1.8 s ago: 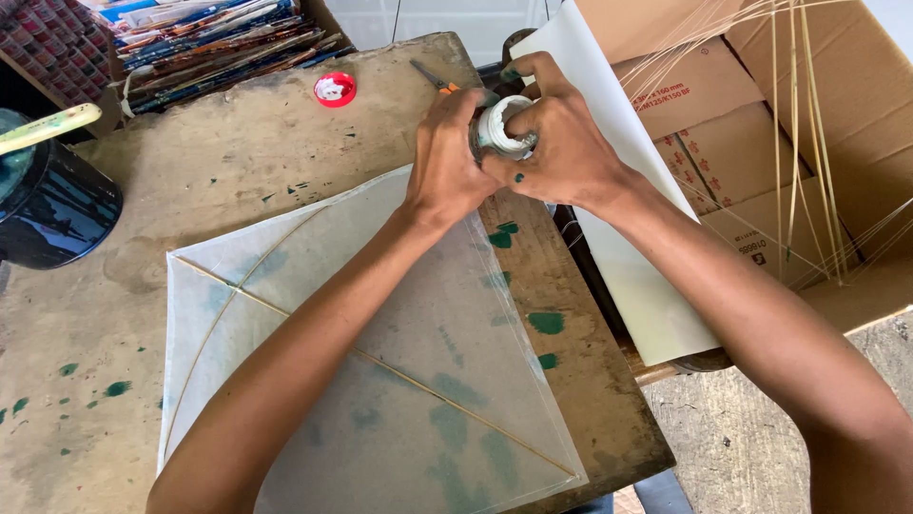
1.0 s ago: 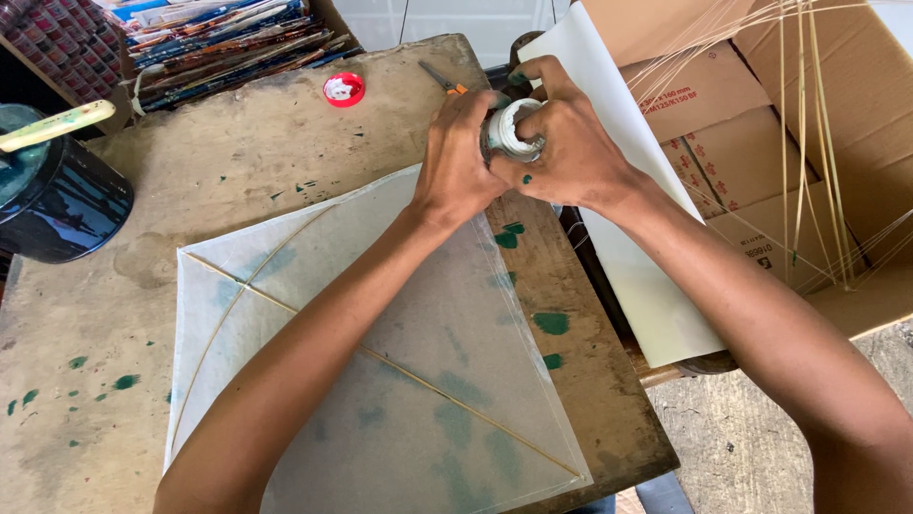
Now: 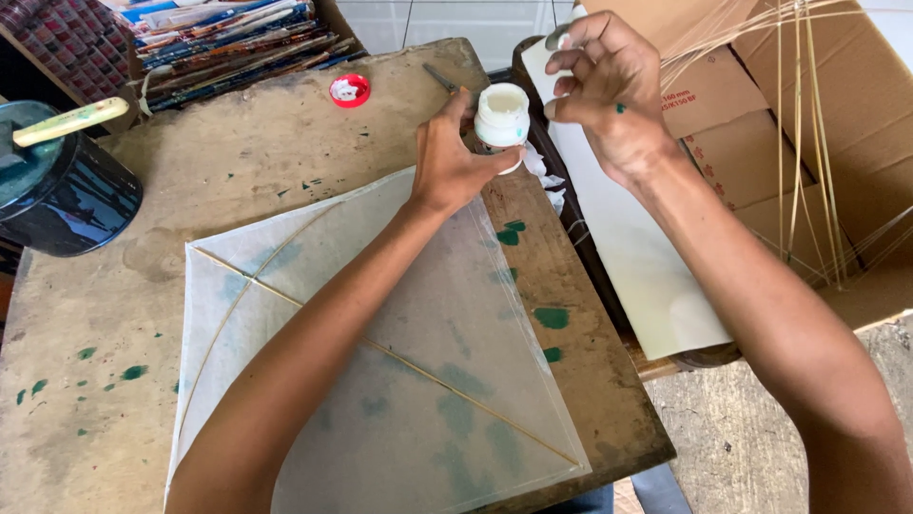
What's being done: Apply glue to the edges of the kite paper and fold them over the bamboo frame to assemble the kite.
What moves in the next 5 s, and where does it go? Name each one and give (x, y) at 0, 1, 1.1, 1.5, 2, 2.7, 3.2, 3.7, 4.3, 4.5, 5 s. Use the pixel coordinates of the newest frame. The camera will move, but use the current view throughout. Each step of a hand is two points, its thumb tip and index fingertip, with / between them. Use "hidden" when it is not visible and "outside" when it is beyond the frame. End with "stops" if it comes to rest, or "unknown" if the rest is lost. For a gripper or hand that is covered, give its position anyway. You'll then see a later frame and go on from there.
white paper kite with bamboo frame: (382, 351) (382, 351) (382, 351) (382, 351) (382, 351) (375, 266) (371, 268) (373, 268) (380, 271) stops
white glue jar with red label: (501, 128) (510, 112) stops
left hand: (520, 147)/(479, 128) (489, 237)/(491, 221) (497, 242)/(498, 226) (515, 278)/(522, 262) (517, 322)/(524, 301) (511, 328)/(521, 291) stops

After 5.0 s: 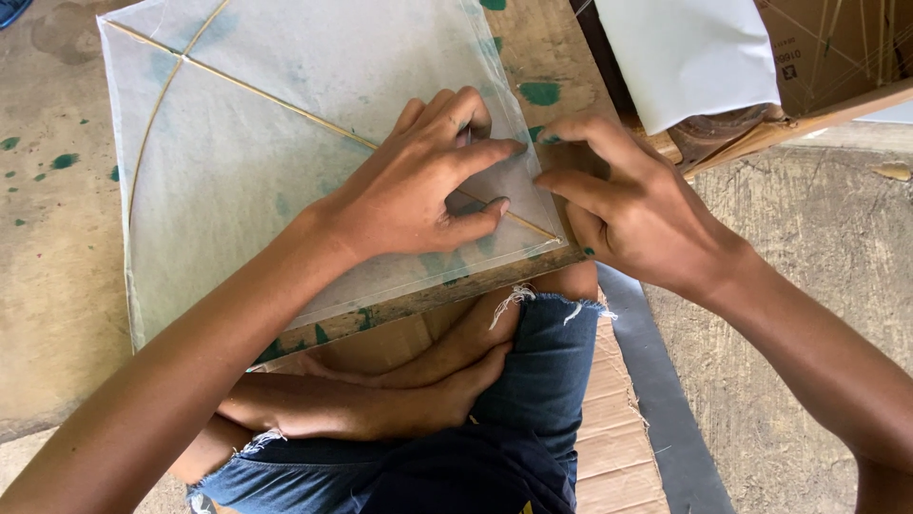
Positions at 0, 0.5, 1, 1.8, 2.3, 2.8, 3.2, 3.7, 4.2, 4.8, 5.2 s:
white paper kite with bamboo frame: (328, 126) (325, 125) (319, 127) (301, 130) (292, 140) stops
left hand: (506, 210)/(516, 154) (507, 215)/(516, 156) (506, 219)/(517, 157) (502, 227)/(511, 161) (491, 224)/(506, 171) outside outside outside outside outside (493, 33)/outside
right hand: (564, 179)/(538, 179) (567, 188)/(559, 211) (573, 176)/(550, 193) (557, 209)/(558, 224) (638, 116)/(600, 122) outside outside outside outside outside outside

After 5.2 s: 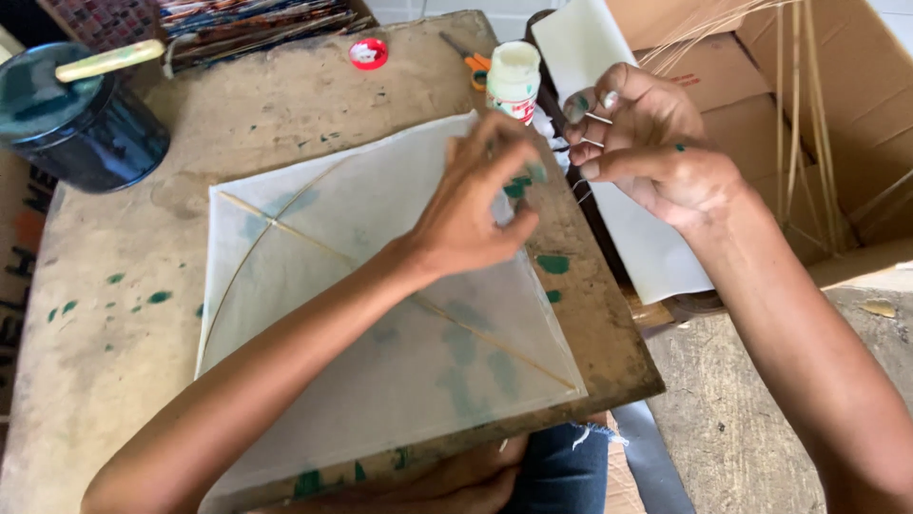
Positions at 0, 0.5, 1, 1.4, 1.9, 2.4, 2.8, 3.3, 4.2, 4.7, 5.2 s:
white paper kite with bamboo frame: (389, 283) (389, 283) (387, 245) (380, 248) (377, 249) (374, 250) (371, 252) stops
left hand: (522, 208)/(532, 180) (525, 327)/(535, 321) (505, 313)/(531, 322) (498, 308)/(524, 315) (499, 312)/(525, 317) (501, 317)/(525, 318) (501, 320)/(524, 320) (500, 321)/(525, 321) (497, 321)/(516, 321) stops
right hand: (591, 184)/(608, 115) (595, 309)/(570, 297) (575, 308)/(541, 322) (566, 310)/(538, 322) (554, 318)/(542, 331) (554, 318)/(543, 335) (563, 317)/(548, 335) (566, 313)/(540, 320) (532, 346)/(541, 323) (559, 314)/(540, 326) (557, 310)/(539, 329)

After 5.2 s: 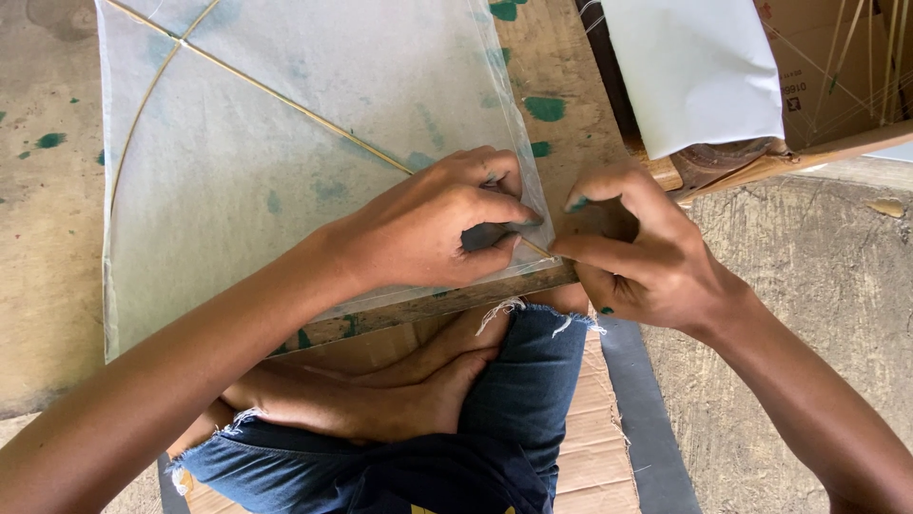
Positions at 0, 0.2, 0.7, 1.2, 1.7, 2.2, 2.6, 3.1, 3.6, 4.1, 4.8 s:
white paper kite with bamboo frame: (327, 124) (340, 123) (344, 122) (331, 121) (322, 171) (322, 171) (322, 171) (318, 205) (274, 201) (319, 188) hidden
left hand: (513, 236)/(531, 233) (512, 236)/(530, 235) (515, 238)/(533, 232) (514, 239)/(541, 236) (487, 227)/(494, 215) (379, 32)/(366, 38) outside (422, 4)/(397, 12) outside outside outside
right hand: (583, 222)/(559, 245) (587, 221)/(563, 230) (578, 238)/(563, 261) (604, 227)/(572, 236) (595, 115)/(583, 68) (536, 12)/outside outside outside outside outside outside

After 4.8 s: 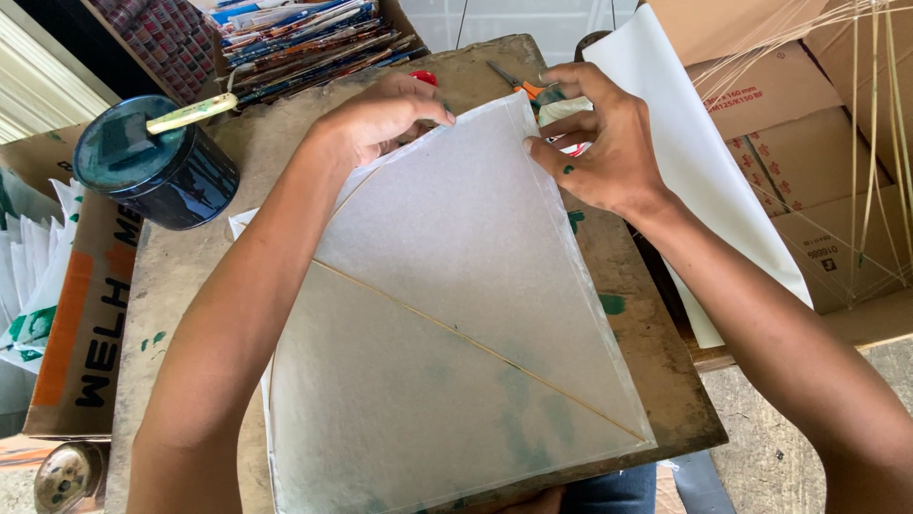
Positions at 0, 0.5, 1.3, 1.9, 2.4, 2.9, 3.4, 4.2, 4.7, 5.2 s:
white paper kite with bamboo frame: (442, 323) (356, 394) (287, 392) (193, 429) (262, 329) (277, 310) (280, 309) (262, 321) (260, 324) (234, 337)
left hand: (454, 120)/(444, 95) (397, 118)/(364, 120) (211, 242)/(214, 246) (411, 206)/(415, 183) (451, 223)/(438, 189) (455, 234)/(440, 202) (452, 234)/(435, 213) (448, 234)/(437, 213) (446, 237)/(439, 214) (441, 221)/(438, 213)
right hand: (534, 147)/(541, 80) (518, 181)/(520, 98) (450, 248)/(405, 178) (455, 215)/(418, 150) (477, 202)/(455, 157) (467, 229)/(443, 173) (466, 229)/(441, 168) (466, 231)/(439, 172) stops

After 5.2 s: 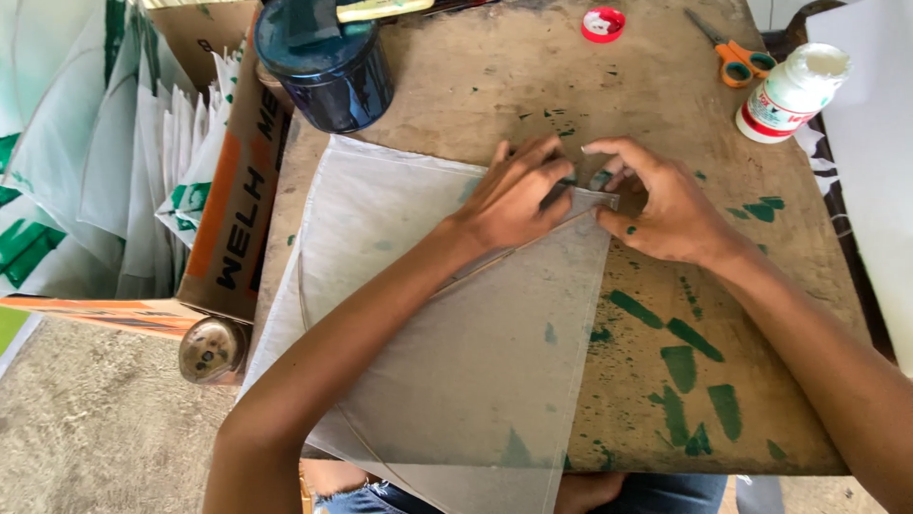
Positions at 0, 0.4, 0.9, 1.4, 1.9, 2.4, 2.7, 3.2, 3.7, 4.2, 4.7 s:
left hand: (568, 193)/(566, 183) (571, 189)/(559, 184) (569, 184)/(560, 180) (559, 172)/(563, 166) (558, 181)/(555, 172) (575, 217)/(559, 186) (578, 222)/(561, 189) (577, 220)/(563, 191) (577, 221)/(565, 196) (576, 220)/(566, 199) (575, 221)/(563, 205)
right hand: (599, 212)/(586, 143) (599, 211)/(589, 143) (602, 206)/(590, 140) (597, 214)/(592, 149) (598, 210)/(598, 144) (600, 211)/(596, 142) (608, 217)/(603, 147) (607, 217)/(607, 153) (612, 217)/(606, 159) (614, 217)/(609, 163) (618, 209)/(602, 163)

